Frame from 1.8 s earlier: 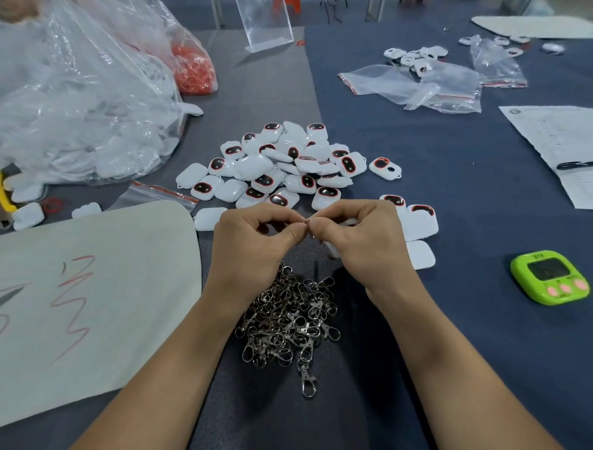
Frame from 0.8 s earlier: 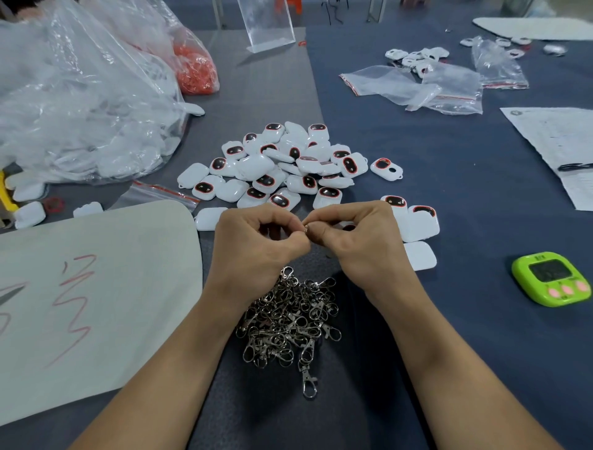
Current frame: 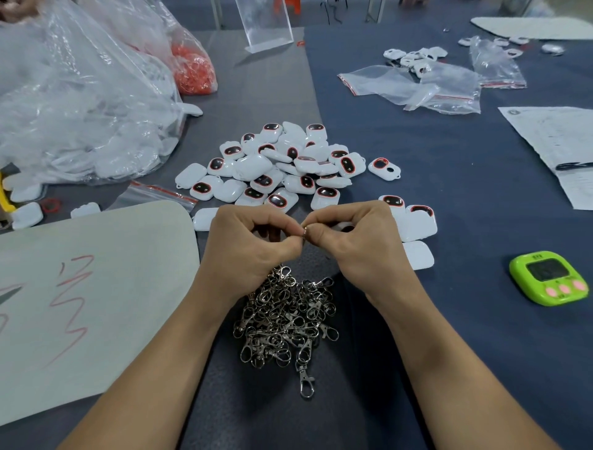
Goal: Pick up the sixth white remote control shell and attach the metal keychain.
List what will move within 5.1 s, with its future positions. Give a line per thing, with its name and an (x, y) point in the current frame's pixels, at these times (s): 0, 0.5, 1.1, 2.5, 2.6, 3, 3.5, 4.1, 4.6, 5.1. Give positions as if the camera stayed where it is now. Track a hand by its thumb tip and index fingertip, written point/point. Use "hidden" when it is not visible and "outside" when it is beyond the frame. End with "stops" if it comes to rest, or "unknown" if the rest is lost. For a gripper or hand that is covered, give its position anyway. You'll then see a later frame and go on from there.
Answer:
white remote shell with red-black face: (346, 229) (334, 236) (332, 229) (327, 230) (330, 231) (322, 229) (329, 219) (331, 217) (328, 221) (326, 224)
metal keychain clasp: (304, 231) (288, 227) (293, 245) (303, 231) (308, 236) (300, 242) (313, 237) (312, 228) (303, 218) (301, 240)
left hand: (302, 237)/(306, 230) (287, 232)/(287, 226) (313, 255)/(314, 247) (307, 233)/(306, 220) (308, 234)/(308, 217) (303, 244)/(305, 239) (311, 228)/(315, 221) (318, 226)/(322, 224) (304, 225)/(310, 235) (303, 253)/(292, 258)
right hand: (305, 228)/(301, 228) (304, 219)/(304, 229) (321, 236)/(329, 220) (320, 232)/(315, 219) (325, 231)/(318, 218) (316, 235)/(308, 219) (323, 220)/(318, 207) (326, 218)/(319, 205) (322, 221)/(315, 206) (314, 230)/(307, 218)

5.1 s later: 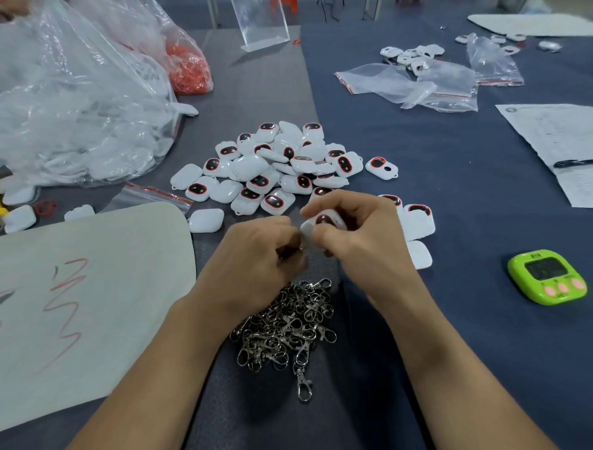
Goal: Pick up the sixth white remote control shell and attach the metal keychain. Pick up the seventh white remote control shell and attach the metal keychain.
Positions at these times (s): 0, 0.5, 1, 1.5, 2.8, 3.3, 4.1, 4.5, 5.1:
white remote shell with red-black face: (322, 225) (327, 219) (327, 226) (341, 223) (398, 215) stops
metal keychain clasp: (298, 241) (302, 221) (300, 234) (300, 229) (401, 238) stops
white remote shell with red-black face: (322, 193) (322, 193) (322, 193) (322, 193) (321, 213) (323, 233) (318, 220) (318, 224) (327, 242)
metal keychain clasp: hidden hidden hidden hidden hidden hidden (289, 268) (291, 255) (297, 220)
left hand: (300, 254)/(289, 260) (309, 221)/(318, 230) (301, 237)/(302, 246) (305, 235)/(303, 229) (289, 232)/(293, 220) (302, 271)/(308, 264) (299, 254)/(300, 245) (288, 247)/(295, 239) (292, 218)/(293, 209)
right hand: (310, 231)/(303, 219) (323, 220)/(314, 204) (320, 224)/(317, 211) (336, 218)/(331, 207) (313, 228)/(314, 201) (304, 237)/(313, 215) (304, 215)/(315, 214) (305, 218)/(315, 219) (297, 226)/(297, 228)

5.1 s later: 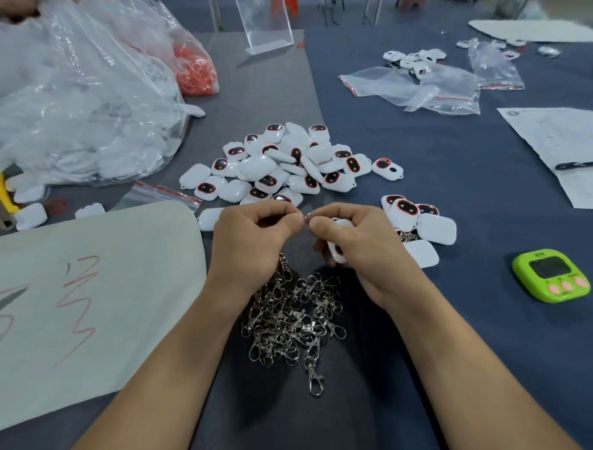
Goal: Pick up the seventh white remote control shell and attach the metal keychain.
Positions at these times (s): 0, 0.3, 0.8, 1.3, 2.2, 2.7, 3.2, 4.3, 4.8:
white remote shell with red-black face: (340, 239) (342, 237) (344, 247) (347, 230) (344, 231) (349, 227) (352, 229) (351, 214) (340, 237)
metal keychain clasp: (307, 219) (307, 220) (313, 222) (314, 233) (310, 232) (313, 234) (316, 235) (305, 250) (306, 249)
left hand: (302, 217)/(304, 208) (305, 225)/(309, 216) (310, 222)/(310, 219) (310, 227)/(309, 218) (310, 233)/(311, 221) (312, 229)/(312, 215) (315, 239)/(316, 231) (322, 256)/(320, 251) (326, 251)/(325, 245)
right hand: (307, 225)/(306, 227) (307, 223)/(310, 227) (312, 222)/(309, 230) (312, 220)/(312, 224) (313, 228)/(314, 231) (314, 226)/(314, 228) (320, 227)/(317, 226) (341, 226)/(350, 208) (338, 230)/(336, 226)

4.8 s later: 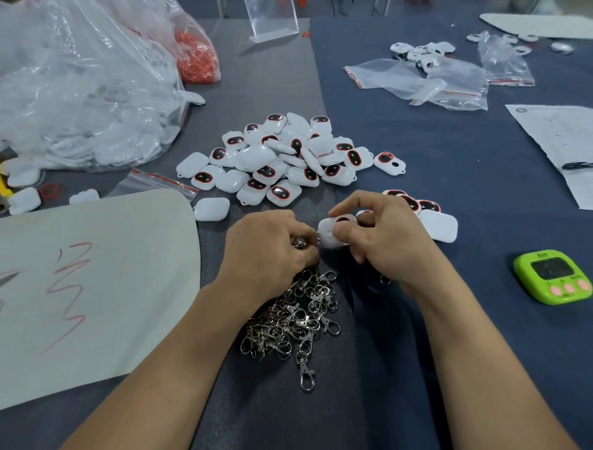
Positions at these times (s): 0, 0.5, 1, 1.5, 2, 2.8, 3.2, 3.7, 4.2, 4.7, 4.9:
white remote shell with red-black face: (337, 231) (335, 233) (328, 233) (337, 230) (338, 224) (330, 217) (331, 225) (333, 208) (332, 222) (332, 206) (334, 208)
metal keychain clasp: (302, 242) (300, 241) (301, 240) (313, 238) (312, 225) (303, 209) (305, 235) (305, 205) (305, 231) (308, 204) (307, 219)
left hand: (322, 245)/(322, 238) (319, 247)/(317, 239) (317, 243)/(313, 241) (314, 241)/(313, 237) (314, 228)/(313, 217) (317, 220)/(312, 213) (304, 236)/(307, 228) (314, 219)/(318, 213) (308, 234)/(303, 242) (318, 206)/(321, 204) (308, 224)/(311, 226)
right hand: (336, 223)/(334, 219) (332, 226)/(327, 222) (318, 231)/(318, 229) (335, 224)/(329, 221) (339, 217)/(328, 214) (331, 211)/(315, 208) (326, 216)/(314, 212) (332, 203)/(317, 198) (328, 211)/(317, 204) (335, 199)/(321, 195) (335, 198)/(326, 193)

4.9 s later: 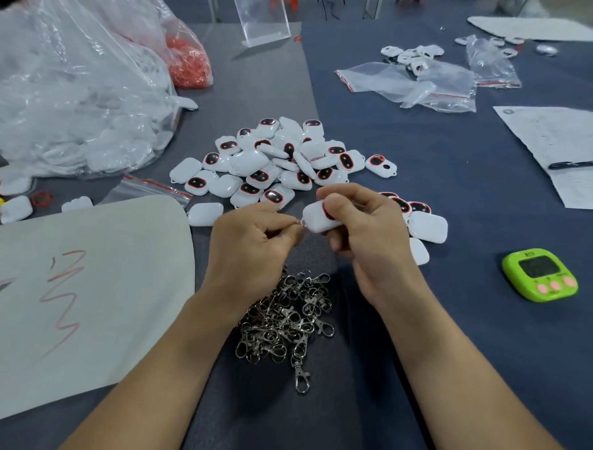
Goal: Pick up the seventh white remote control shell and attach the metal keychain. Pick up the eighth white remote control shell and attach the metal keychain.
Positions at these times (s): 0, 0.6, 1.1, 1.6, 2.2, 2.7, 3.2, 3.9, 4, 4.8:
white remote shell with red-black face: (323, 215) (321, 214) (366, 212) (392, 235) stops
metal keychain clasp: (300, 224) (299, 218) (339, 220) hidden hidden hidden hidden hidden hidden hidden
white remote shell with red-black face: (277, 197) (277, 197) (277, 197) (272, 196) (279, 227) (293, 222) (312, 205) (320, 207) (321, 206) (324, 211)
metal keychain clasp: hidden hidden hidden (286, 261) (276, 235) (271, 232) (275, 230) (287, 215) (288, 211) (292, 218)
left hand: (301, 228)/(304, 231) (303, 224)/(307, 222) (293, 225)/(291, 220) (285, 260)/(288, 248) (270, 223)/(279, 208) (267, 224)/(270, 199) (280, 230)/(282, 224) (286, 211)/(290, 211) (289, 213)/(292, 209) (287, 206)/(293, 203)
right hand: (327, 203)/(318, 197) (328, 201)/(317, 199) (376, 196)/(361, 197) (295, 219)/(272, 193) (294, 244)/(277, 198) (296, 234)/(296, 217) (295, 218)/(307, 206) (295, 212)/(292, 206) (290, 212)/(290, 208) (293, 216)/(293, 214)

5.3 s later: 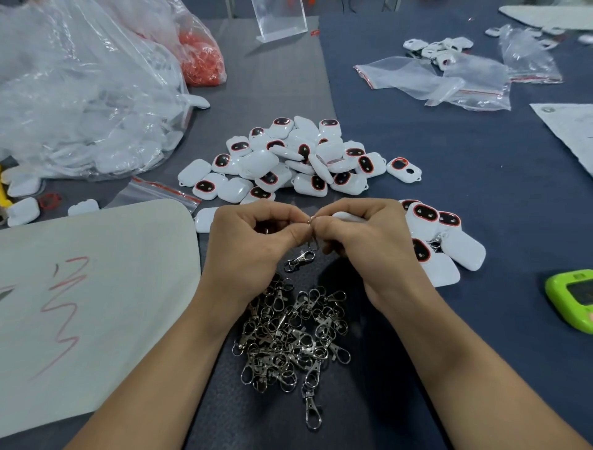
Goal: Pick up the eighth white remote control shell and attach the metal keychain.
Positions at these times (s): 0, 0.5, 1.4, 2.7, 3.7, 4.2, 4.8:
white remote shell with red-black face: (346, 219) (348, 219) (341, 224) (342, 230) (342, 231) (334, 220) (329, 227)
metal keychain clasp: (312, 229) (311, 224) (312, 232) (313, 245) stops
left hand: (312, 227)/(311, 219) (309, 225)/(309, 213) (306, 238)/(314, 232) (309, 249)/(314, 241) (306, 250)/(310, 245) stops
right hand: (313, 228)/(311, 225) (309, 229)/(311, 224) (311, 238)/(307, 238) (313, 254)/(309, 248) (316, 247)/(305, 242) (332, 225)/(327, 217) (324, 226)/(319, 212)

